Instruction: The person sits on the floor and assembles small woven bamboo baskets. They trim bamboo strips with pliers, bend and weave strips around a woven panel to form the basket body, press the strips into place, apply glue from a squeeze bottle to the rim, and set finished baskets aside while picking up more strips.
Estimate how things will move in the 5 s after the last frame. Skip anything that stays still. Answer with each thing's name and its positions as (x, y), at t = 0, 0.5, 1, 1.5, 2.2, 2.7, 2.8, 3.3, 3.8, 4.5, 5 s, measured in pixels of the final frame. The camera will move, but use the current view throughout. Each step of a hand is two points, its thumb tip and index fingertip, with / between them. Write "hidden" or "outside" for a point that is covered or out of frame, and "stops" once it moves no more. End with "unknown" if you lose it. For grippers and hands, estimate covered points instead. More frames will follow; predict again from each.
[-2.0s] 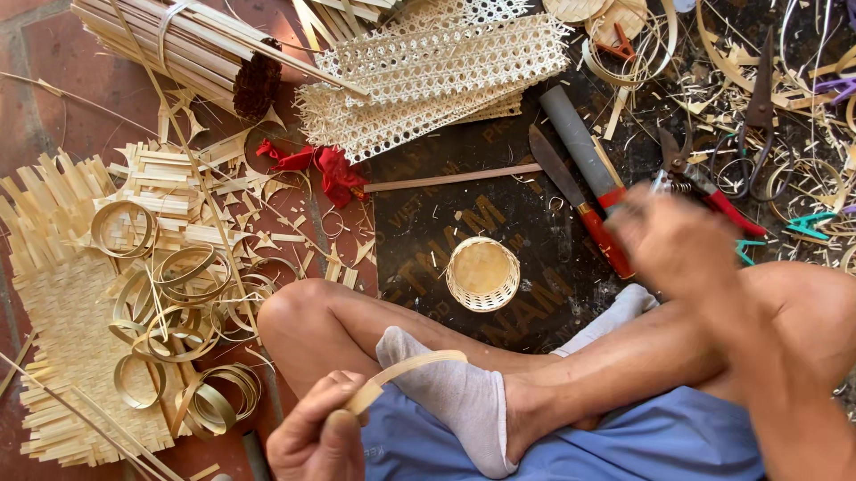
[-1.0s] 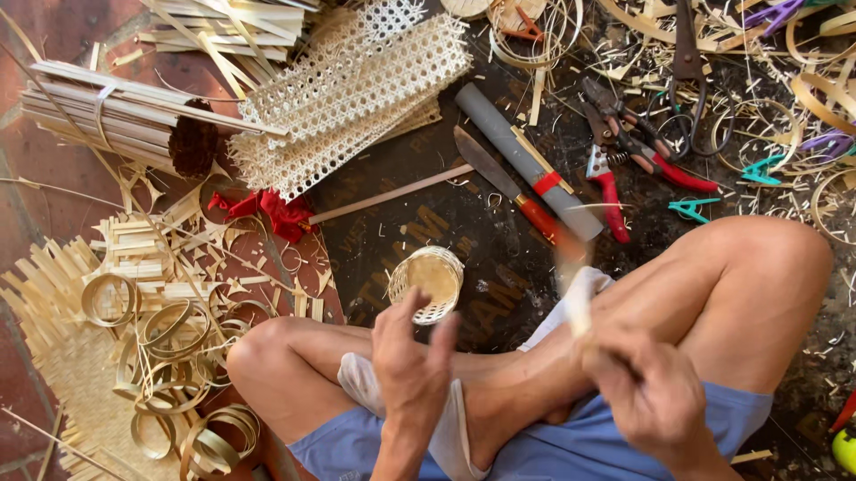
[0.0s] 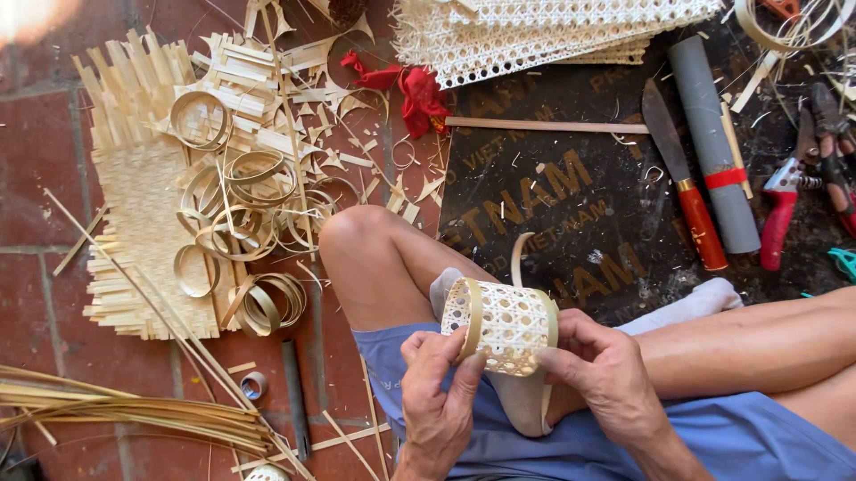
small woven bamboo basket: (500, 327) (499, 333) (490, 340) (485, 344) (493, 346) (482, 345) (484, 346) (478, 354) (487, 350) (507, 264) (537, 298)
curved bamboo strip: (518, 261) (523, 265) (529, 275) (522, 278) (520, 275) (506, 272) (512, 273) (521, 281) (511, 277) (636, 296) (604, 278)
left hand: (481, 358)/(470, 329) (502, 365)/(477, 332) (484, 362)/(473, 350) (491, 364)/(479, 362) (505, 367)/(485, 371) (491, 357)/(472, 365) (494, 358)/(473, 364) (469, 373)/(474, 370) (478, 367)/(483, 364) (515, 312)/(506, 308) (512, 320)/(524, 295)
right hand: (545, 356)/(536, 341) (528, 358)/(540, 370) (532, 380)/(510, 361) (518, 376)/(509, 372) (521, 380)/(514, 380) (520, 362)/(536, 386) (513, 374)/(522, 389) (501, 385)/(508, 384) (507, 382)/(513, 373) (621, 356)/(621, 342) (749, 399)/(726, 364)

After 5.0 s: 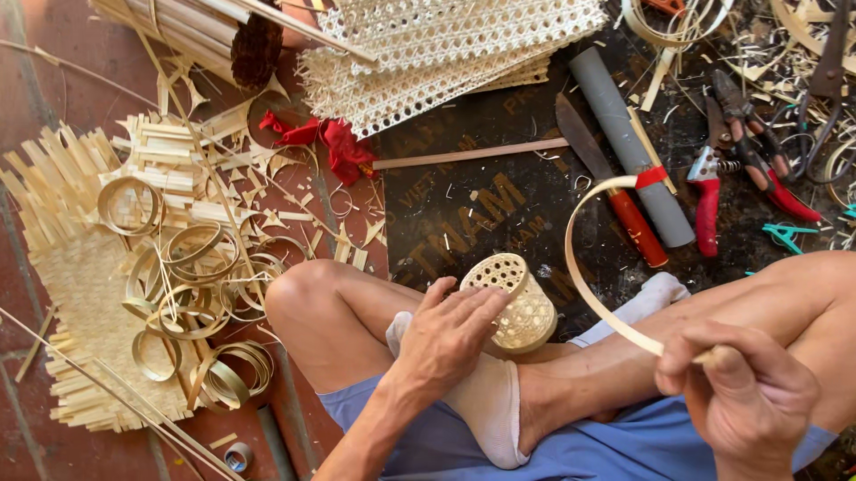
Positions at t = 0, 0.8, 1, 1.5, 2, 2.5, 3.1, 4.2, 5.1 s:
small woven bamboo basket: (511, 303) (526, 271) (526, 271) (526, 273) (524, 275) (522, 276) (514, 277) (523, 275) (522, 281)
curved bamboo strip: (575, 267) (563, 361) (565, 318) (551, 248) (532, 246) (528, 247) (521, 251) (529, 250) (527, 259)
left hand: (493, 327)/(500, 301) (464, 332)/(480, 309) (487, 367)/(496, 347) (507, 340)/(521, 317) (515, 328)/(518, 307) (509, 327)/(515, 310) (497, 328)/(506, 317) (499, 331)/(504, 323) (500, 337)/(503, 327)
right hand: (734, 365)/(706, 333) (679, 355)/(643, 343) (662, 353)/(639, 335) (564, 355)/(556, 324) (558, 347)/(547, 319) (558, 351)/(546, 319) (554, 348)/(545, 325) (534, 324)/(528, 308) (551, 336)/(541, 321)

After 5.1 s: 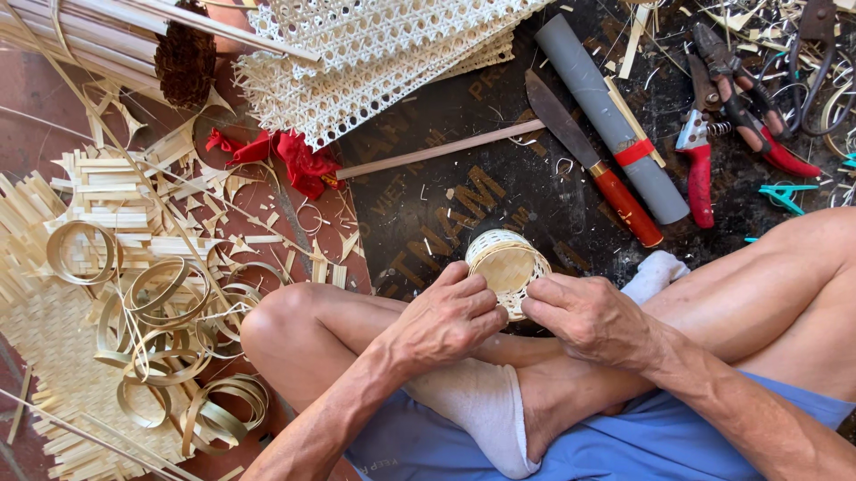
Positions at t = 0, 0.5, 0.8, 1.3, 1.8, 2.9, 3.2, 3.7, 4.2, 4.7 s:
curved bamboo strip: (510, 246) (500, 248) (500, 240) (497, 236) (495, 244) (512, 198) (514, 190) (483, 151) (486, 161) (521, 256)
red-handled pruning shears: (697, 147) (697, 147) (697, 147) (697, 147) (697, 147) (685, 130) (718, 106) (578, 329) (622, 282) (690, 143)
left hand: (491, 332)/(493, 321) (484, 337)/(490, 326) (496, 322)/(496, 314) (496, 322)/(493, 313) (499, 325)/(505, 314) (479, 270)/(490, 265) (494, 276)/(497, 278) (500, 287)/(495, 281) (484, 289)/(480, 291) (438, 332)/(443, 336)
right hand: (544, 324)/(532, 310) (541, 330)/(542, 320) (535, 321)/(537, 312) (522, 316)/(519, 304) (561, 268)/(558, 269) (663, 163)/(730, 79) (710, 132)/(731, 111) (571, 340)/(567, 270) (599, 280)/(610, 268) (638, 194)/(635, 156)

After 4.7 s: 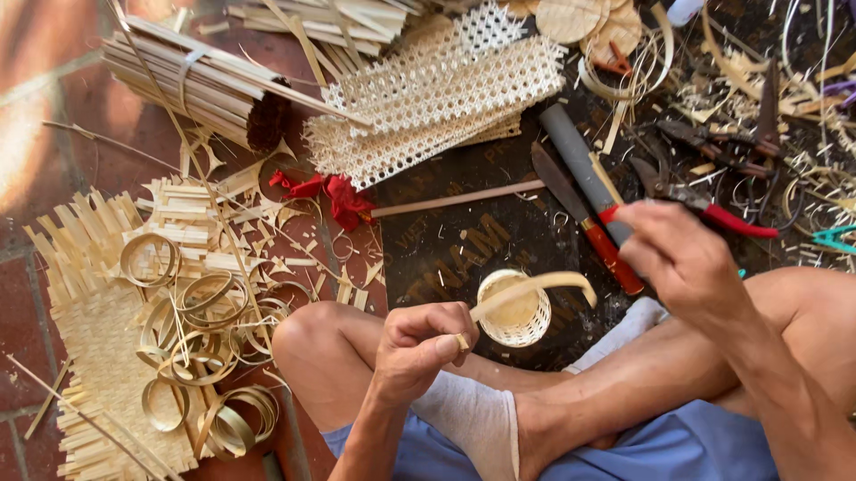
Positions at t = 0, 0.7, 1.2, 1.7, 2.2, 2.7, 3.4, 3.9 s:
curved bamboo strip: (527, 285) (522, 301) (516, 283) (511, 281) (510, 287) (499, 289) (497, 291) (499, 285)
left hand: (453, 343)/(457, 350) (500, 389)/(512, 368) (499, 371)/(512, 346) (501, 360)/(505, 340) (507, 357)/(508, 351) (500, 361)/(508, 342) (507, 362)/(505, 345) (490, 358)/(504, 320)
right hand: (631, 248)/(627, 216) (577, 389)/(557, 357) (547, 383)/(536, 349) (543, 381)/(533, 350) (545, 381)/(531, 350) (540, 369)/(526, 341) (540, 363)/(525, 341) (527, 375)/(515, 350)

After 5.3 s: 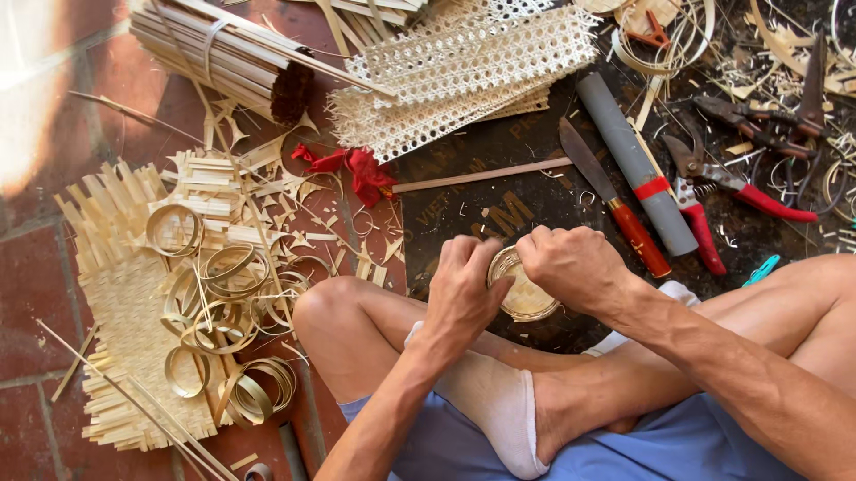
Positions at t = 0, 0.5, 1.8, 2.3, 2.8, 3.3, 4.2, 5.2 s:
small woven bamboo basket: (524, 285) (530, 285) (529, 294) (532, 297) (505, 384) (496, 385) (480, 371) (481, 373)
left hand: (505, 276)/(498, 260) (499, 274)/(499, 264) (504, 307)/(496, 267) (506, 327)/(507, 273) outside/(501, 443) outside/(475, 457) (483, 453)/(491, 420) (471, 404)/(468, 385)
right hand: (538, 257)/(541, 253) (545, 264)/(552, 264) (558, 297)/(561, 277) (570, 309)/(567, 288) (563, 438)/(557, 419) (571, 460)/(534, 426) (529, 436)/(509, 408) (456, 321)/(466, 304)

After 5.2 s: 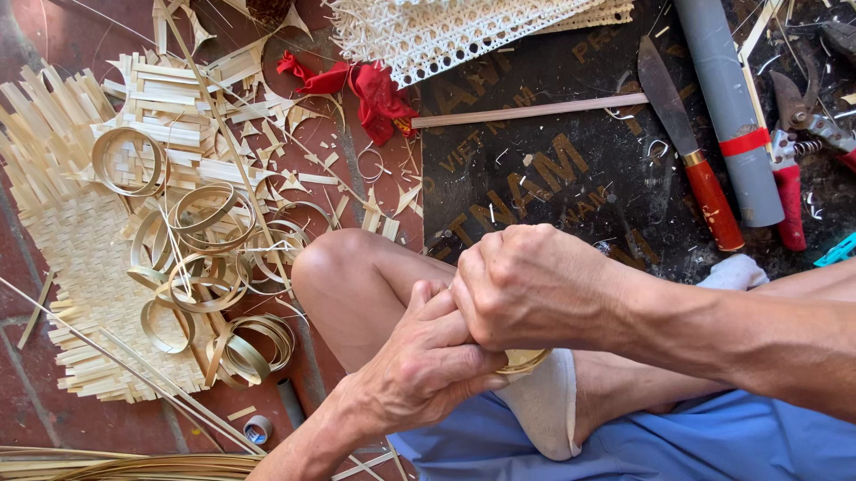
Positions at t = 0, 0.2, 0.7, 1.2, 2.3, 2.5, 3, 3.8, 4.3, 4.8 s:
left hand: (506, 390)/(503, 369) (509, 393)/(507, 372) (514, 413)/(526, 402) (512, 432)/(522, 414) (498, 423)/(503, 418) (484, 445)/(495, 432) (486, 470)/(488, 447) (484, 451)/(491, 430) (495, 459)/(482, 452) (475, 464)/(486, 434)
right hand: (487, 290)/(501, 272) (494, 291)/(512, 278) (537, 326)/(549, 293) (581, 426)/(550, 387) (587, 433)/(560, 413) (588, 434)/(560, 406) (595, 433)/(562, 404) (584, 430)/(560, 404) (570, 441)/(539, 412) (581, 459)/(551, 433)

